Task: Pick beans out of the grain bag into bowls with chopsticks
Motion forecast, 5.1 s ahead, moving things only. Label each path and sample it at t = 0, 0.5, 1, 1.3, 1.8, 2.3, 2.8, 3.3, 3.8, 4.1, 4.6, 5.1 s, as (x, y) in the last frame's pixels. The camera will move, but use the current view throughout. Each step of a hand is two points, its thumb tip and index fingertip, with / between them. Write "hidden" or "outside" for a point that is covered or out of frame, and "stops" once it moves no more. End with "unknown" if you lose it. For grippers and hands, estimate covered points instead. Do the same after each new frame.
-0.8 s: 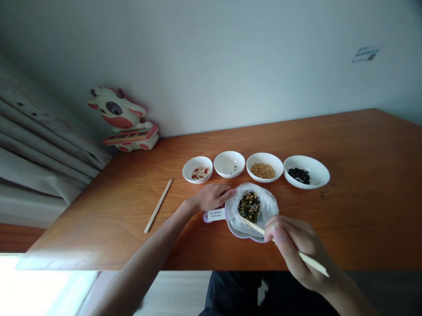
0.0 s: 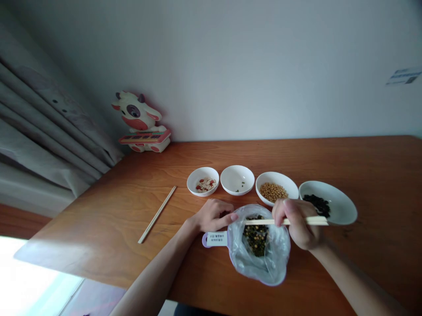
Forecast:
pair of wooden chopsticks: (286, 222) (290, 234) (292, 216) (279, 204) (297, 205) (303, 220) (305, 224) (299, 223) (298, 222) (298, 221) (297, 220) (294, 220)
purple handled bowl with plastic bag of mixed beans: (258, 243) (259, 244) (249, 233) (248, 233) (247, 232) (249, 232) stops
left hand: (238, 217)/(224, 221) (236, 215)/(225, 222) (227, 214)/(218, 221) (225, 211)/(218, 219) (224, 215)/(213, 221) (227, 214)/(218, 220) stops
right hand: (284, 207)/(280, 229) (276, 220)/(277, 238) (290, 201)/(278, 222) (276, 187)/(268, 209) (311, 182)/(288, 210) (329, 201)/(292, 223) (330, 206)/(294, 226) (318, 205)/(288, 225) (314, 203)/(287, 223) (314, 202)/(288, 222) (318, 200)/(289, 221) (314, 201)/(285, 221)

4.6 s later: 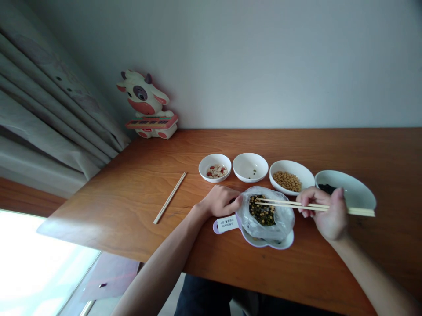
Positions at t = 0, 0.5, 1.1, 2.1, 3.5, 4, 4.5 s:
pair of wooden chopsticks: (315, 207) (312, 207) (314, 208) (361, 207) (298, 205) (294, 199) (298, 200)
right hand: (342, 188)/(306, 208) (337, 189)/(302, 208) (336, 189)/(304, 209) outside/(350, 202) (298, 199)/(297, 208) (303, 192)/(291, 199) (311, 194)/(292, 200)

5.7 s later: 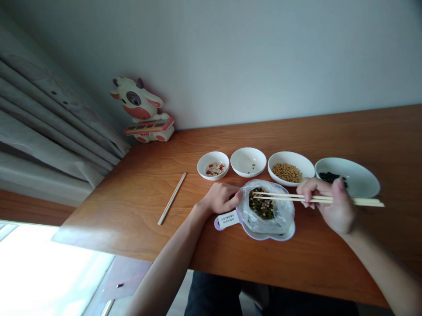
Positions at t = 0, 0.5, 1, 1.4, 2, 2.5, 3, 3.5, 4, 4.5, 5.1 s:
pair of wooden chopsticks: (318, 199) (310, 200) (310, 199) (307, 198) (308, 201) (309, 200) (307, 201) (308, 200) (307, 201) (308, 201) (314, 202)
right hand: (337, 179)/(308, 204) (326, 182)/(301, 203) (332, 179)/(303, 201) (321, 179)/(301, 200) (320, 185)/(299, 205) (322, 182)/(300, 203) (325, 183)/(298, 202) (325, 181)/(300, 202) (323, 183)/(300, 202) (328, 184)/(300, 202) (342, 184)/(309, 204)

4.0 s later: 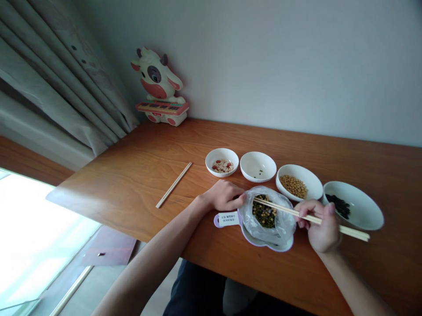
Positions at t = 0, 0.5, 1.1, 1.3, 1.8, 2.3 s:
pair of wooden chopsticks: (311, 219) (312, 219) (318, 222) (335, 227) (394, 246) (362, 270)
right hand: (333, 206)/(302, 218) (337, 208)/(302, 218) (352, 211)/(312, 222) (383, 221)/(330, 227) outside/(378, 234) outside/(339, 255)

